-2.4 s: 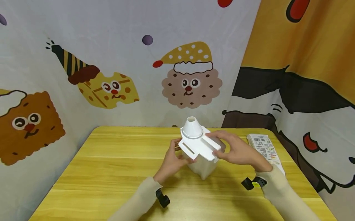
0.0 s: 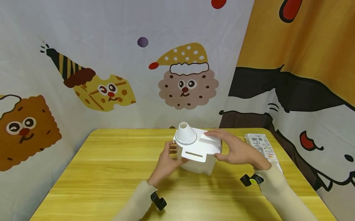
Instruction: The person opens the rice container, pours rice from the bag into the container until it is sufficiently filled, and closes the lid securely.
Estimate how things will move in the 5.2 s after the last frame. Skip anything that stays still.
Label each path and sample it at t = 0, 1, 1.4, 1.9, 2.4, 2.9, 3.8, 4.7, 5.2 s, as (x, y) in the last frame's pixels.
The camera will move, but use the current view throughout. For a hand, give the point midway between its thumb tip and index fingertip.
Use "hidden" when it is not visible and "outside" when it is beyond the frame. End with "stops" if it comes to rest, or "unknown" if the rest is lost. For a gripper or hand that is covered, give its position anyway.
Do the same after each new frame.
right hand: (211, 145) (210, 146) (211, 145) (213, 144) (213, 143) (213, 148) (203, 157) stops

